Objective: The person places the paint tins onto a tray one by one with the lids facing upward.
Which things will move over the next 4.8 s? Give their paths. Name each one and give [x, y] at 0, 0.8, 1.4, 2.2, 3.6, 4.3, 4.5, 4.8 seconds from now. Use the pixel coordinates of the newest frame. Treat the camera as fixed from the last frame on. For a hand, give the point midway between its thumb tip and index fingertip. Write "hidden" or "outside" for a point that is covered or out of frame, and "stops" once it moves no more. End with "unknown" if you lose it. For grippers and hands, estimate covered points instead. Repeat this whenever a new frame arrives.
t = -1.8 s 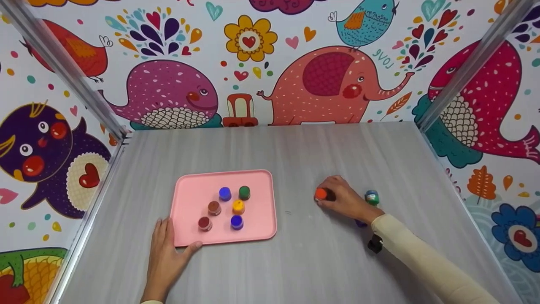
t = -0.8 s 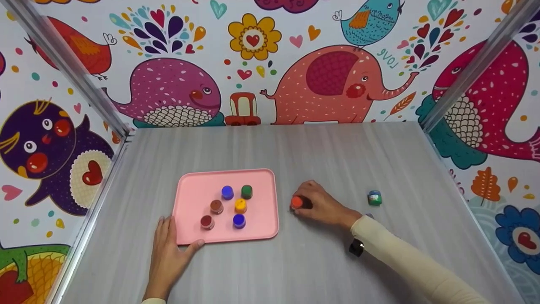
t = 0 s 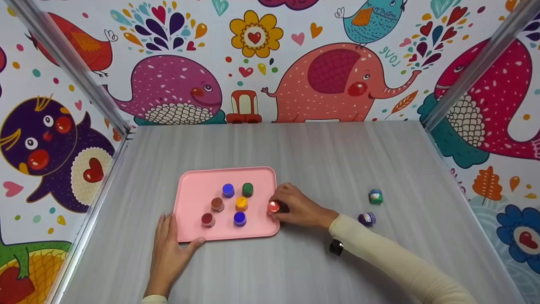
orange-lidded paint tin: [273, 208] [263, 213] stops
right hand: [270, 216] [259, 220] [258, 219] [285, 213] [339, 218] [351, 223] [354, 224] [357, 225]

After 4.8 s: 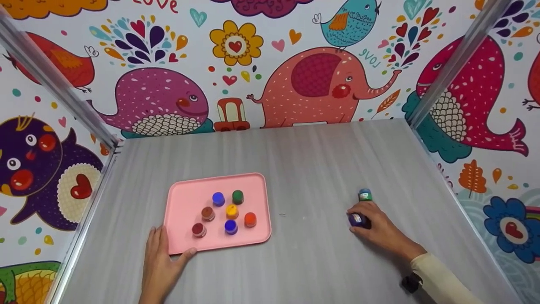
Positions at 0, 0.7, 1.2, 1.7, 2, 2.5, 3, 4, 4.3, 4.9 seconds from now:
purple-lidded paint tin: [358, 220] [356, 218] [347, 218] [337, 214] [331, 212] [320, 209] [311, 207] [292, 204] [286, 205] [274, 203]
right hand: [348, 225] [354, 224] [345, 224] [335, 219] [329, 217] [317, 217] [308, 214] [289, 211] [284, 211] [272, 210]

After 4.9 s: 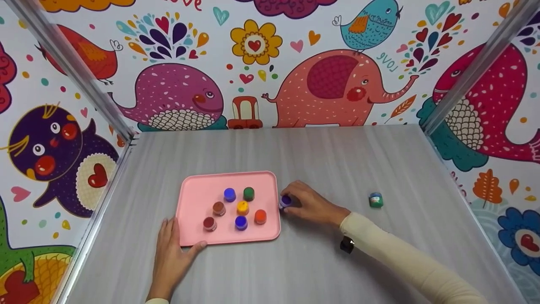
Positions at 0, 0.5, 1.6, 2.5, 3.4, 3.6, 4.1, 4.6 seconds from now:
purple-lidded paint tin: [285, 202] [276, 201] [264, 201] stops
right hand: [282, 208] [273, 209] [260, 208] [262, 207] [297, 201] [305, 201] [326, 201] [350, 199]

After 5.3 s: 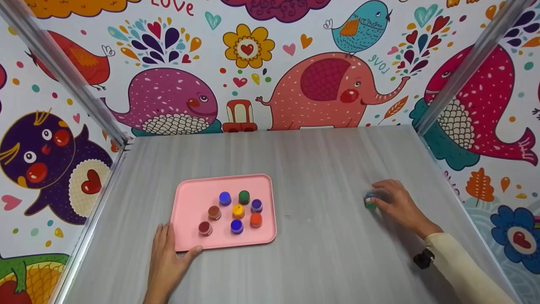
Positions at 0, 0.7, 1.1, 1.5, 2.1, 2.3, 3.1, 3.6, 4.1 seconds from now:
light green-lidded paint tin: [370, 201] [371, 203] [371, 204] [368, 203] [355, 200] [349, 198] [319, 195] [305, 195] [293, 195]
right hand: [370, 198] [372, 204] [368, 209] [365, 209] [352, 206] [345, 204] [317, 201] [303, 202] [291, 201]

